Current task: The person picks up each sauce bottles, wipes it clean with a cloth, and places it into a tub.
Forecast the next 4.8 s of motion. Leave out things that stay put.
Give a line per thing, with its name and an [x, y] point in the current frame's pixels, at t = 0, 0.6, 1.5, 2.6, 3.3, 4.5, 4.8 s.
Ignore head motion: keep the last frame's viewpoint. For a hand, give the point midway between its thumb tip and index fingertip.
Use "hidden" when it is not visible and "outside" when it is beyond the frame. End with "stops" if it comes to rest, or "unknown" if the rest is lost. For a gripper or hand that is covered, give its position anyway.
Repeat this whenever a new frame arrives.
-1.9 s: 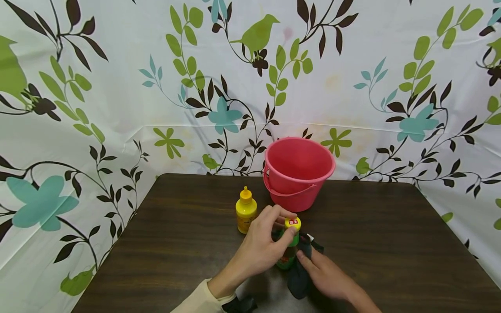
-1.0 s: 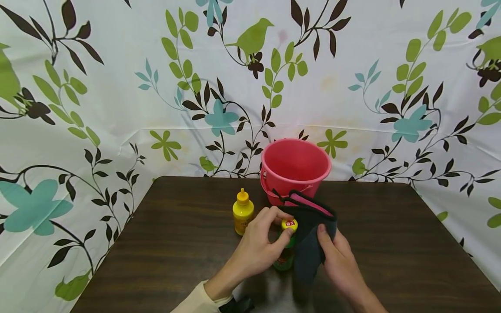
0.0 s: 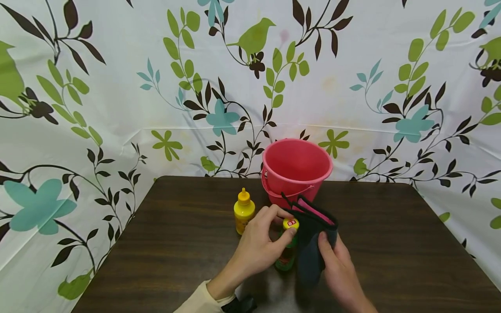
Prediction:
dark gray and pink cloth: [312, 238] [303, 249] [296, 248] [296, 268] [298, 269] [314, 231] [314, 232]
right hand: [307, 229] [294, 226] [286, 225] [282, 248] [284, 242] [314, 216] [314, 216]

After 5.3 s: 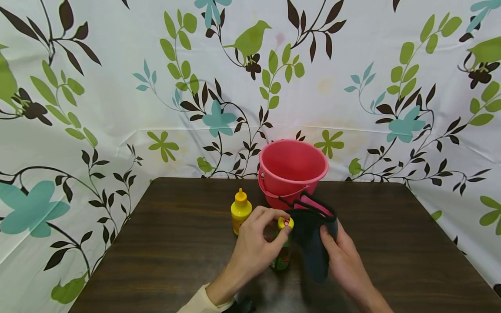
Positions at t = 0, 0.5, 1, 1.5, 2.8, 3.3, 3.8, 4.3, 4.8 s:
dark gray and pink cloth: [313, 235] [302, 257] [294, 256] [294, 265] [296, 264] [306, 231] [309, 227] [312, 232] [301, 254]
right hand: [309, 218] [286, 227] [278, 228] [280, 235] [284, 231] [303, 214] [311, 211] [311, 205] [290, 220]

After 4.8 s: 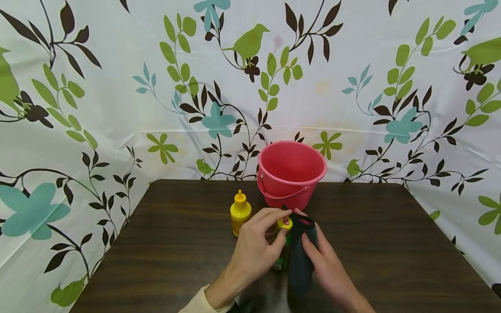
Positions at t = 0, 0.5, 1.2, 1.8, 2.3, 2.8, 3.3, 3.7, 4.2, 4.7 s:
dark gray and pink cloth: [301, 255] [296, 255] [291, 256] [291, 265] [292, 267] [292, 267] [294, 265] [298, 254] [303, 234] [309, 229]
right hand: [289, 220] [281, 221] [279, 228] [279, 237] [276, 245] [277, 246] [282, 235] [287, 227] [301, 216] [311, 216]

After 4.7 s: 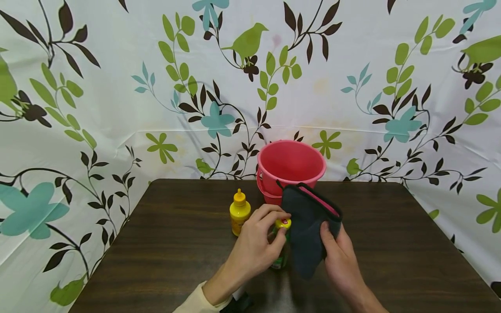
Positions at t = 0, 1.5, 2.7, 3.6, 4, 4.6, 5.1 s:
dark gray and pink cloth: [308, 228] [310, 242] [292, 259] [293, 267] [293, 267] [298, 247] [305, 231]
right hand: [311, 215] [304, 222] [277, 232] [277, 248] [279, 242] [286, 227] [300, 213]

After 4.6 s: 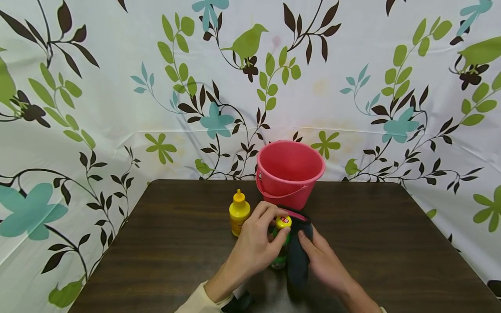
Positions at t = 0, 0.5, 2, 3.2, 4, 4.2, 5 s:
dark gray and pink cloth: [297, 247] [305, 231] [318, 231] [296, 247] [293, 264] [294, 267] [293, 268]
right hand: [286, 227] [299, 213] [322, 211] [280, 215] [277, 235] [278, 240] [279, 246]

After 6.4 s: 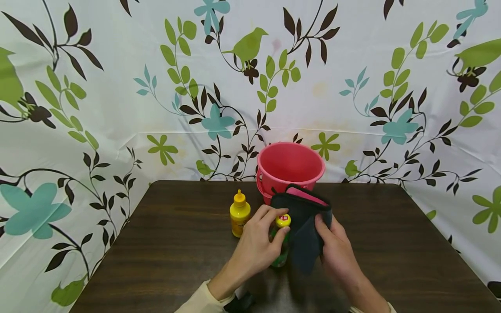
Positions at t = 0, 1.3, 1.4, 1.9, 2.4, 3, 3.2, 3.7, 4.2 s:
dark gray and pink cloth: [305, 226] [314, 224] [313, 225] [302, 242] [293, 244] [291, 256] [291, 265] [292, 268] [292, 269]
right hand: [303, 209] [317, 207] [315, 208] [289, 214] [280, 215] [278, 229] [278, 235] [278, 245] [278, 247]

